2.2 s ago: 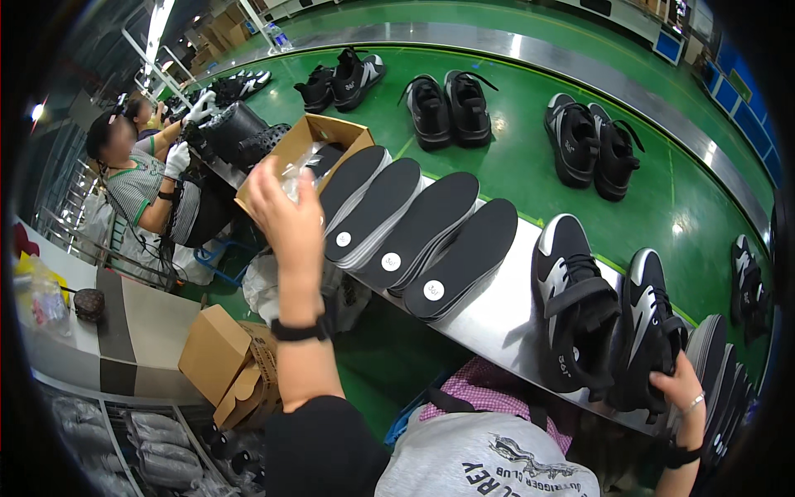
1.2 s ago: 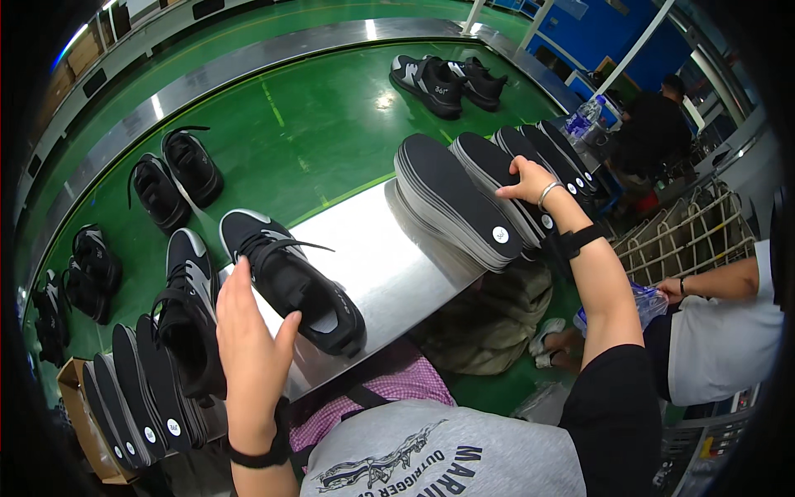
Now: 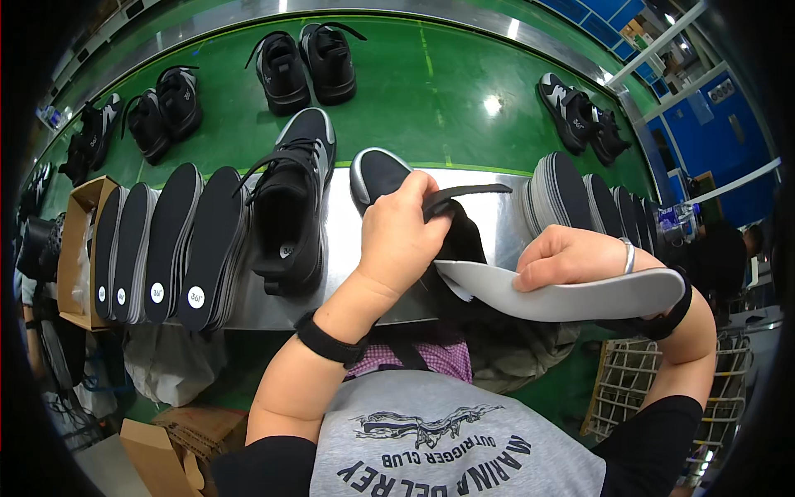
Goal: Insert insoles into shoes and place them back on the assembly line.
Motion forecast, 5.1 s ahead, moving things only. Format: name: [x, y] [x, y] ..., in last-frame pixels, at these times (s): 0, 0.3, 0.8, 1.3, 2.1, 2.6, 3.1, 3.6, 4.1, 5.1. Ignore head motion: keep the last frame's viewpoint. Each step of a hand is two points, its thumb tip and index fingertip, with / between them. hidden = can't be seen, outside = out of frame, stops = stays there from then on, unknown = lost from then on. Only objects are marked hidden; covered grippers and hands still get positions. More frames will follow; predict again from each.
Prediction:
black and grey sneaker (left foot): [293, 201] [293, 201] [293, 201] [293, 201] [293, 201] [293, 201] [293, 201] [293, 201] [302, 194] [320, 167]
black and grey sneaker (right foot): [441, 234] [401, 214] [419, 226] [421, 217] [429, 218] [444, 217] [425, 215] [425, 210] [408, 207] [384, 127]
black insole with grey underside: [562, 292] [518, 309] [505, 264] hidden hidden hidden hidden hidden hidden hidden
clear plastic film scrap: hidden hidden hidden hidden hidden hidden [315, 218] [72, 267] hidden hidden
left hand: [437, 214]/[429, 198] [484, 221]/[465, 210] [470, 210]/[458, 195] [473, 200]/[459, 178] [481, 209]/[465, 189] [472, 186]/[458, 168] [334, 249]/[339, 230] [76, 264]/[65, 253] [326, 288]/[305, 272] [334, 300]/[321, 264]
right hand: [518, 287]/[523, 301] [475, 272]/[481, 255] [517, 274]/[527, 266] [491, 240]/[473, 229] [483, 255]/[474, 239] [508, 206]/[493, 205] [487, 313]/[472, 271] [458, 306]/[455, 281] [423, 286]/[431, 267] [380, 172]/[396, 175]

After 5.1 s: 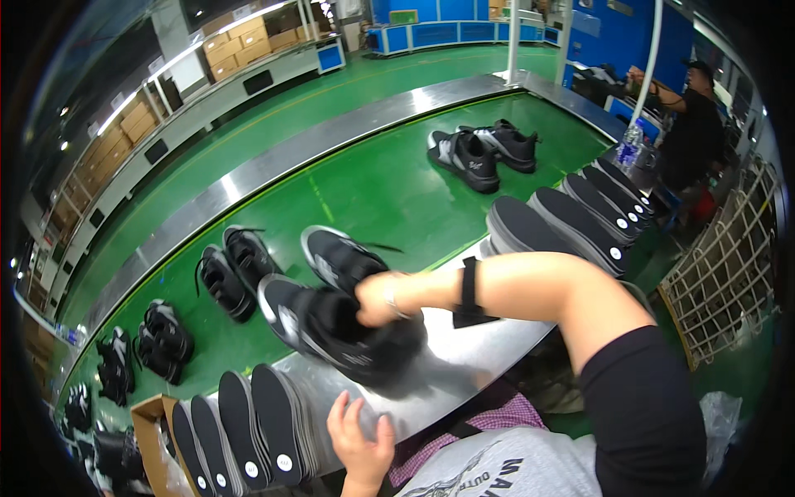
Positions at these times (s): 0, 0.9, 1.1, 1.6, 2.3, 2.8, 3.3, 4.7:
black and grey sneaker (left foot): [325, 329] [277, 258] stops
black and grey sneaker (right foot): [354, 273] [306, 232] stops
black and white strap sneaker (left foot): [463, 159] [453, 163] [475, 158] [416, 131] [385, 378] [375, 387] [385, 377] [371, 361]
black and white strap sneaker (right foot): [504, 144] [477, 146] [487, 137] [419, 98] [424, 302] stops
left hand: [383, 422]/[359, 403] [394, 417]/[358, 398] [395, 409]/[365, 396] [400, 392]/[369, 382] [406, 361]/[355, 344] [380, 384]/[356, 370] [392, 375]/[388, 376] [352, 369]/[372, 379]
right hand: [365, 317]/[379, 310] [490, 162]/[491, 151] [512, 159]/[511, 147] [436, 110]/[446, 104] [456, 432]/[424, 419] [497, 387]/[458, 387] [476, 348]/[441, 340] [453, 395]/[462, 381]

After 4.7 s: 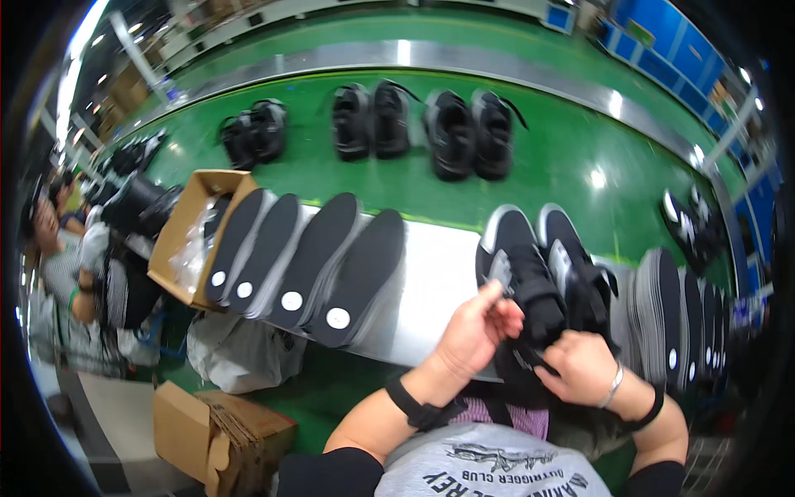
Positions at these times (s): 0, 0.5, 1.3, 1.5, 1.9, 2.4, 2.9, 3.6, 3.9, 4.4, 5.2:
black and white strap sneaker (left foot): [522, 288] [504, 296] [509, 313] [507, 307] [518, 304] [495, 301] [487, 285] [511, 307] [484, 291] [487, 281] [487, 281]
black insole with grey underside: hidden hidden [626, 323] [581, 347] [544, 342] hidden hidden hidden hidden hidden hidden
clear plastic film scrap: hidden hidden hidden hidden hidden hidden hidden [554, 282] [550, 273] [204, 225] hidden
left hand: [488, 282]/[500, 305] [519, 337]/[524, 299] [528, 258]/[515, 276] [532, 261]/[516, 279] [538, 258]/[524, 272] [544, 254]/[535, 275] [529, 252]/[519, 267] [545, 262]/[535, 275] [538, 233]/[522, 231] [237, 216]/[235, 213] [588, 346]/[580, 287]
right hand: [540, 372]/[556, 366] [572, 373]/[578, 338] [652, 344]/[653, 341] [610, 383]/[618, 379] [546, 369]/[564, 333] [535, 337]/[529, 333] [544, 341]/[542, 334] [545, 296]/[543, 306] [563, 282]/[561, 293] [574, 336]/[572, 319] [671, 320]/[686, 310]

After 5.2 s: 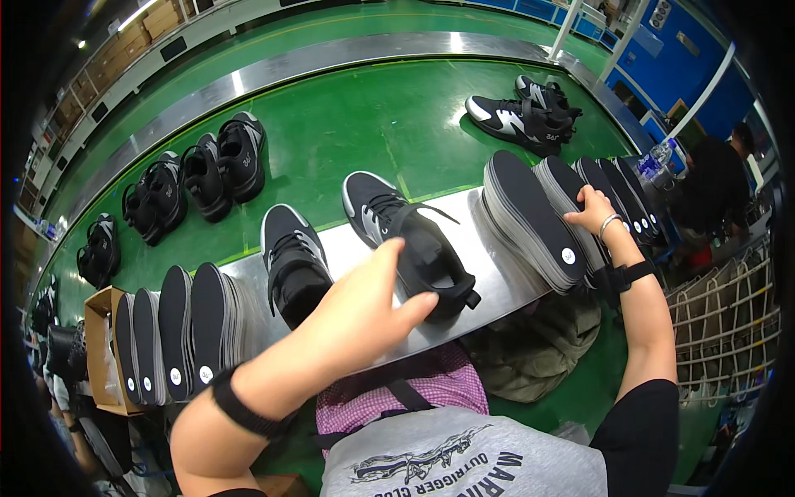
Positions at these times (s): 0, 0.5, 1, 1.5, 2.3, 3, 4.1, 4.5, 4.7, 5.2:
black and white strap sneaker (right foot): [412, 242] [420, 261] [396, 310] [439, 304] [477, 298] hidden [473, 305] [472, 321] [397, 287] [379, 295]
black insole with grey underside: [574, 205] [591, 205] [564, 279] [564, 318] [509, 284] hidden hidden hidden hidden hidden
clear plastic film scrap: hidden hidden hidden hidden hidden hidden hidden hidden [440, 259] [447, 333]
left hand: [427, 303]/[396, 246] [399, 223]/[379, 213] [383, 269]/[374, 253] [431, 265]/[416, 254] [436, 222]/[417, 215] [454, 225]/[426, 218] [478, 248]/[465, 240] [473, 252]/[462, 244] [419, 251]/[417, 253] [437, 346]/[439, 338]
right hand: [568, 219]/[581, 201] [589, 181]/[589, 187] [552, 279]/[561, 294] [531, 323]/[543, 323] [522, 293]/[535, 280] [500, 285]/[486, 273] [505, 244]/[500, 237] [497, 244]/[499, 249] [456, 254]/[451, 255] [459, 347]/[461, 338]

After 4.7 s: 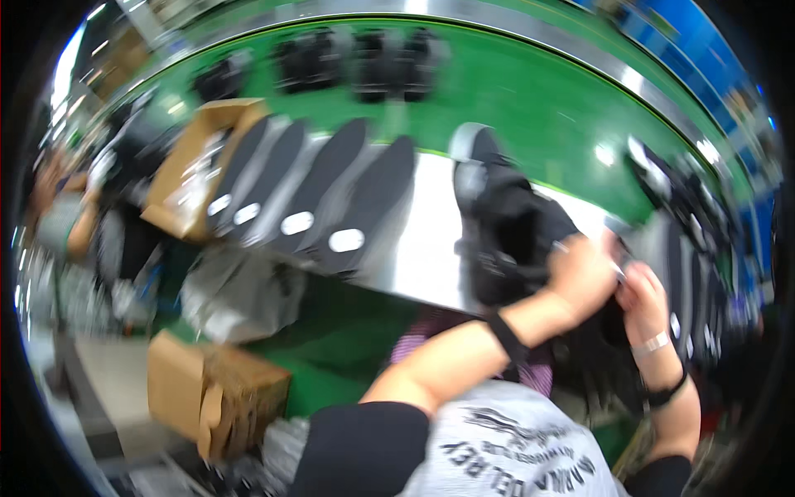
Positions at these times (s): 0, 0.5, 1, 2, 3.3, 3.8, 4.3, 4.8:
black and white strap sneaker (left foot): [497, 217] [497, 217] [497, 217] [565, 122] hidden hidden hidden hidden
black and white strap sneaker (right foot): [574, 267] [598, 264] [593, 281] [605, 107] hidden hidden hidden hidden
plain brown folded shoebox: [211, 408] [211, 408] [211, 408] [211, 408] [211, 408] [220, 414] [215, 429] [212, 426]
clear plastic film scrap: [619, 267] [623, 324] [191, 156] hidden hidden hidden hidden hidden
left hand: [612, 251]/[605, 251] [616, 329]/[615, 324] [180, 153]/[177, 144] [505, 296]/[496, 278] [219, 425]/[250, 443] [234, 424]/[245, 421] [235, 446]/[243, 443] [226, 436]/[235, 434]
right hand: [631, 272]/[625, 270] [620, 341]/[627, 334] [591, 359]/[608, 345] [598, 144]/[614, 153] [197, 341]/[207, 323] [180, 346]/[185, 316] [195, 350]/[191, 330] [181, 351]/[186, 346]

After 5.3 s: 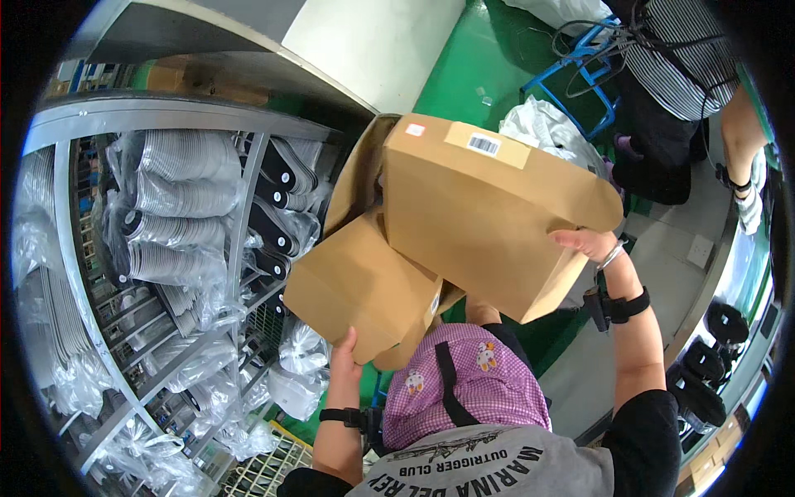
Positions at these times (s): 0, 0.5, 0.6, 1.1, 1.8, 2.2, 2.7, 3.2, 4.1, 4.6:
brown shoebox with barcode label: [491, 217] [449, 193] [453, 192] [452, 193] [463, 203] [498, 239] [490, 232] [456, 210] [437, 198] [434, 203]
plain brown folded shoebox: [363, 288] [377, 272] [381, 268] [380, 268] [375, 273] [369, 275] [366, 268] stops
left hand: [350, 327]/[351, 317] [380, 303]/[378, 298] [381, 300]/[379, 295] [381, 300]/[378, 294] [379, 299]/[375, 297] [380, 299]/[369, 296] [410, 245]/[363, 233] [391, 222]/[376, 238] [392, 241]/[363, 239] [407, 314]/[385, 297]
right hand: [551, 238]/[553, 223] [466, 175]/[471, 156] [473, 182]/[472, 162] [472, 182]/[472, 160] [499, 211]/[505, 191] [550, 292]/[554, 272] [546, 287]/[545, 273] [525, 244]/[524, 229] [520, 245]/[522, 220] [528, 324]/[540, 307]

